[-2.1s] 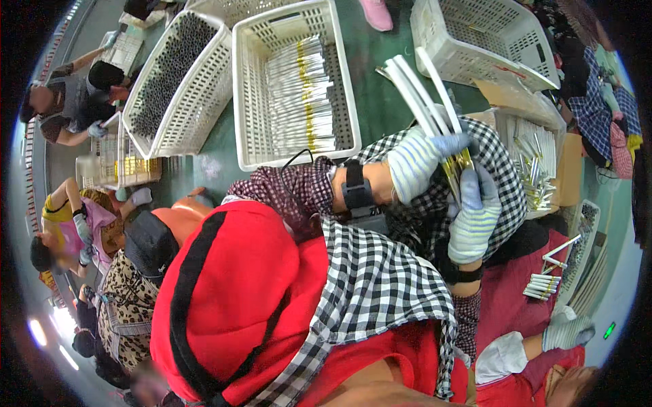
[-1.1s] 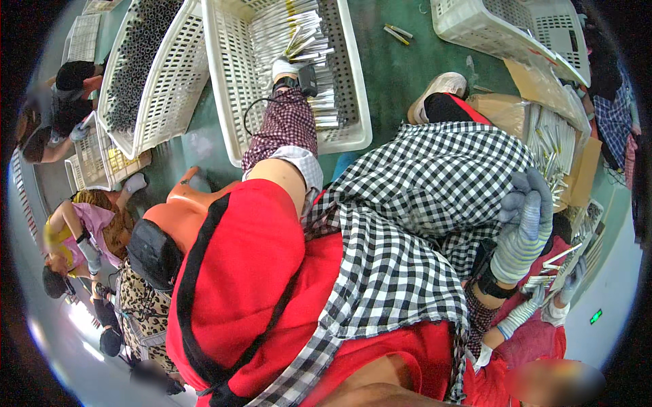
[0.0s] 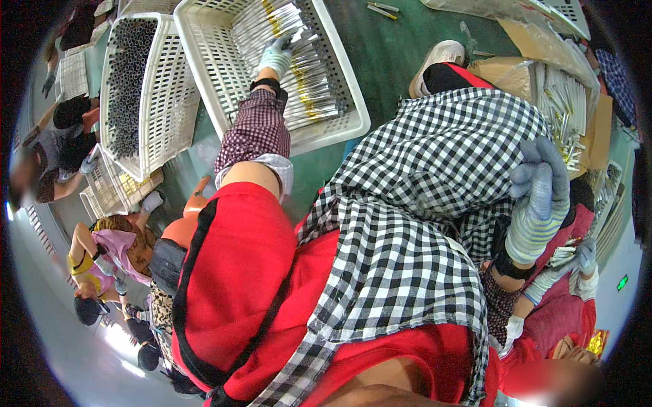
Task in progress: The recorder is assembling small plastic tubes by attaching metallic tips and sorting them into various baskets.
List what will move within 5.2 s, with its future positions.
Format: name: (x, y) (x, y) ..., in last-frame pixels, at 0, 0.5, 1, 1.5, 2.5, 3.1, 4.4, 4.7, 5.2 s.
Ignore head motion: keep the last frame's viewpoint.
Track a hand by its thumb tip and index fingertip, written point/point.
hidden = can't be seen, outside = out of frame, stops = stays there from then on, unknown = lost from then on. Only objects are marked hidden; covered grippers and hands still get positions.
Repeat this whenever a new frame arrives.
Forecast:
left hand: (290, 49)/(291, 37) (303, 53)/(300, 43) (320, 51)/(319, 41) (320, 68)/(323, 43) (290, 70)/(277, 45) (305, 94)/(288, 71) (288, 34)/(279, 21) (478, 15)/outside (529, 129)/(530, 117)
right hand: (543, 168)/(543, 143) (541, 170)/(541, 148) (541, 170)/(543, 148) (542, 171)/(545, 148) (538, 172)/(542, 149) (535, 169)/(537, 146) (600, 199)/(598, 187) (560, 141)/(562, 134) (538, 124)/(538, 120)

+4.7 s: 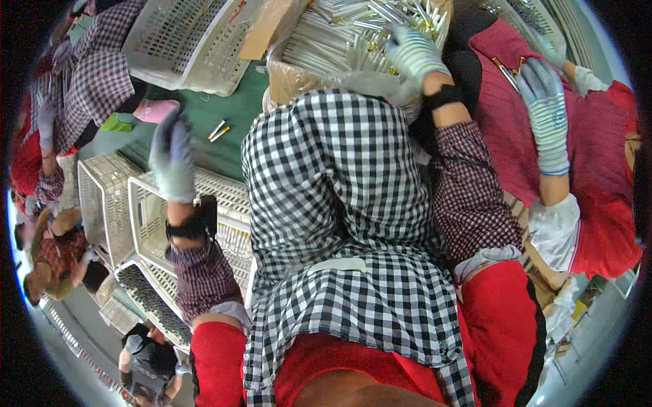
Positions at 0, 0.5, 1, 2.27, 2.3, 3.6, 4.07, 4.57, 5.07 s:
white plastic tube: hidden hidden hidden (341, 114) (344, 121) (409, 47) (396, 79) (389, 42) outside
silver and gold cap: hidden hidden (402, 31) (396, 122) (399, 130) (398, 105) hidden hidden hidden
handful of white tubes: hidden hidden hidden hidden hidden hidden hidden (110, 92) (102, 199)
left hand: (179, 127)/(175, 113) (360, 71)/(357, 57) (326, 43)/(319, 41) (312, 117)/(320, 105) (314, 124)/(321, 109) (300, 72)/(308, 66) (307, 79)/(308, 71) (80, 87)/(88, 76) (100, 192)/(94, 197)
right hand: (389, 37)/(388, 27) (369, 51)/(370, 46) (391, 37)/(393, 38) (409, 125)/(406, 102) (411, 135)/(408, 111) (386, 94)/(382, 98) (374, 125)/(370, 127) (373, 100)/(366, 100) (363, 47)/(367, 51)

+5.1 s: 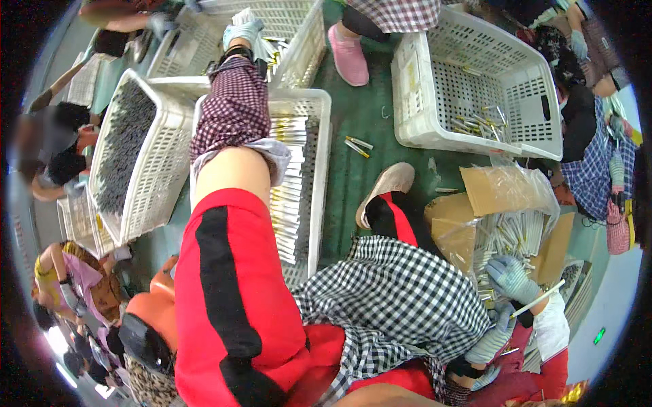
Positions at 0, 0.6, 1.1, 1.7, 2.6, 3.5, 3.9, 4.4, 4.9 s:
white plastic tube: (538, 299) (533, 318) (520, 240) (509, 307) (511, 327) (496, 347) (489, 355) (477, 349) (489, 333)
left hand: (259, 25)/(247, 16) (318, 17)/(317, 14) (495, 234)/(506, 214) (465, 217)/(463, 213) (552, 127)/(549, 88) (306, 27)/(312, 16) (483, 248)/(495, 251) (459, 206)/(460, 201) (487, 252)/(491, 248)
right hand: (507, 307)/(505, 305) (502, 326)/(500, 322) (496, 257)/(494, 257) (491, 298)/(488, 287) (496, 312)/(493, 302) (513, 333)/(514, 322) (474, 341)/(476, 331) (463, 335)/(461, 326) (466, 329)/(466, 318)

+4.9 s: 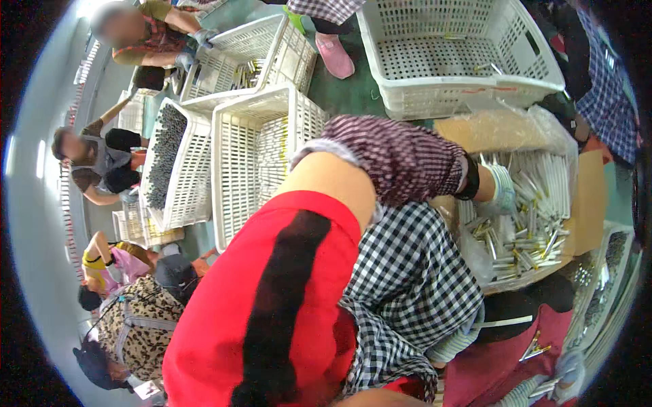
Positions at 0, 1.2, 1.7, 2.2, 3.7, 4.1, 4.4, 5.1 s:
white plastic tube: (506, 323) hidden (539, 314) (540, 277) (530, 369) (429, 351) (511, 328) (499, 339)
white plastic tube: hidden hidden hidden hidden (471, 299) (434, 341) (482, 319) (507, 322)
silver and gold cap: hidden hidden hidden hidden (504, 352) (467, 357) (464, 334) hidden
left hand: (489, 214)/(495, 210) (237, 56)/(247, 46) (513, 244)/(526, 223) (462, 273)/(463, 272) (498, 289)/(525, 280) (444, 307)/(432, 346) (505, 313)/(466, 329) (496, 235)/(504, 224)
right hand: (474, 316)/(477, 303) (530, 316)/(531, 295) (508, 340)/(517, 314) (497, 297)/(505, 284) (489, 356)/(509, 352) (457, 360)/(478, 364) (457, 348)/(463, 322) (474, 331)/(480, 322)

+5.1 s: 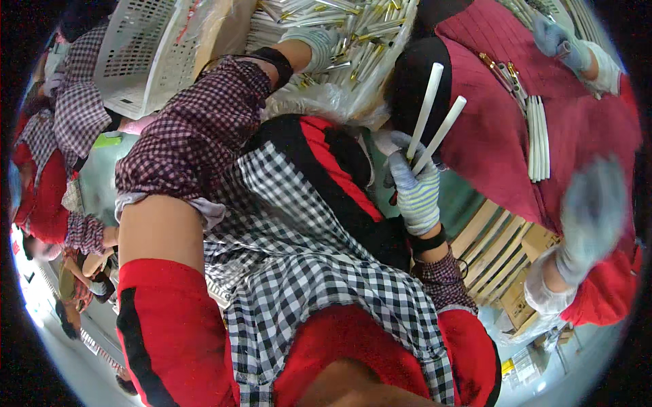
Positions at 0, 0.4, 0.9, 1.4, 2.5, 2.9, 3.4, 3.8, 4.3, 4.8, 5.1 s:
white plastic tube: (440, 134) (431, 134) (434, 98) (406, 77) (347, 16) (387, 23) (427, 40) (426, 146) (315, 281) (311, 189) (300, 171)
white plastic tube: (425, 110) (416, 109) (420, 76) (385, 54) (332, 12) (367, 21) (421, 17) (428, 102) (307, 267) (300, 177) (283, 144)
white plastic tube: hidden hidden hidden hidden hidden hidden (252, 44) (141, 131) (127, 180) (136, 230) (128, 205)
silver and gold cap: hidden hidden hidden hidden hidden (325, 47) (338, 62) (263, 121) (215, 175) (235, 180) (233, 179)
silver and gold cap: hidden hidden hidden hidden hidden (321, 62) (344, 101) (274, 176) (229, 204) (265, 244) (275, 249)
left hand: (329, 61)/(328, 45) (331, 79)/(329, 51) (315, 14)/(309, 7) (303, 53)/(308, 45) (339, 31)/(346, 15) (300, 45)/(305, 33) (252, 35)/(256, 31) (99, 110)/(106, 129) (88, 167)/(105, 183) (70, 208)/(107, 220) (83, 192)/(121, 206)
right hand: (392, 157)/(393, 142) (385, 153)/(389, 141) (383, 122)/(380, 120) (363, 112)/(358, 102) (319, 31)/(327, 17) (338, 55)/(346, 51) (363, 70)/(363, 62) (303, 148)/(304, 116) (247, 198)/(236, 190) (247, 211)/(255, 170) (245, 205)/(254, 172)

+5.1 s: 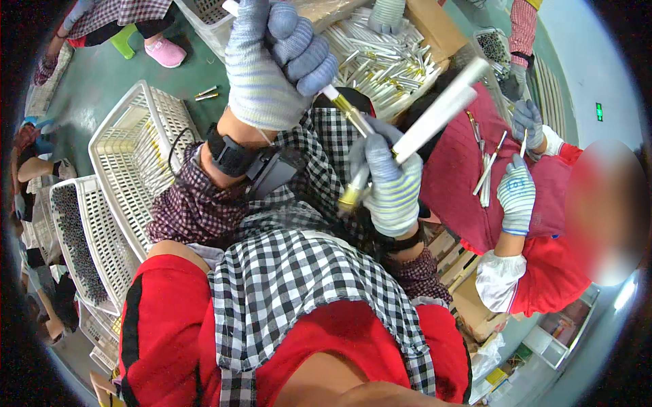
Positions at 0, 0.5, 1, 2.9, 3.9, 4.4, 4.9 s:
white plastic tube: (438, 122) (462, 121) (463, 120) (452, 144) (339, 156) hidden hidden
white plastic tube: (440, 104) (467, 109) (458, 99) (440, 129) (328, 147) hidden hidden
white plastic tube: (285, 51) (422, 56) (424, 71) (357, 119) (294, 124) hidden hidden
silver and gold cap: (354, 115) (422, 93) (430, 130) (421, 162) (306, 181) hidden hidden
silver and gold cap: (354, 191) (402, 135) (433, 150) hidden (315, 176) hidden hidden
white plastic tube: hidden hidden hidden (387, 126) (302, 119) hidden hidden
bunch of white tubes with metallic caps: hidden hidden hidden hidden hidden (272, 224) (210, 174)
left hand: outside/(266, 47) (398, 150)/(412, 82) (456, 167)/(463, 154) (360, 117)/(379, 108) (318, 60)/(323, 60) (253, 195)/(271, 179) (189, 181)/(187, 173)
right hand: (371, 133)/(364, 121) (423, 114)/(408, 117) (435, 156)/(420, 134) (413, 171)/(411, 157) (307, 202)/(298, 177) (254, 210)/(241, 185) (221, 190)/(216, 157)

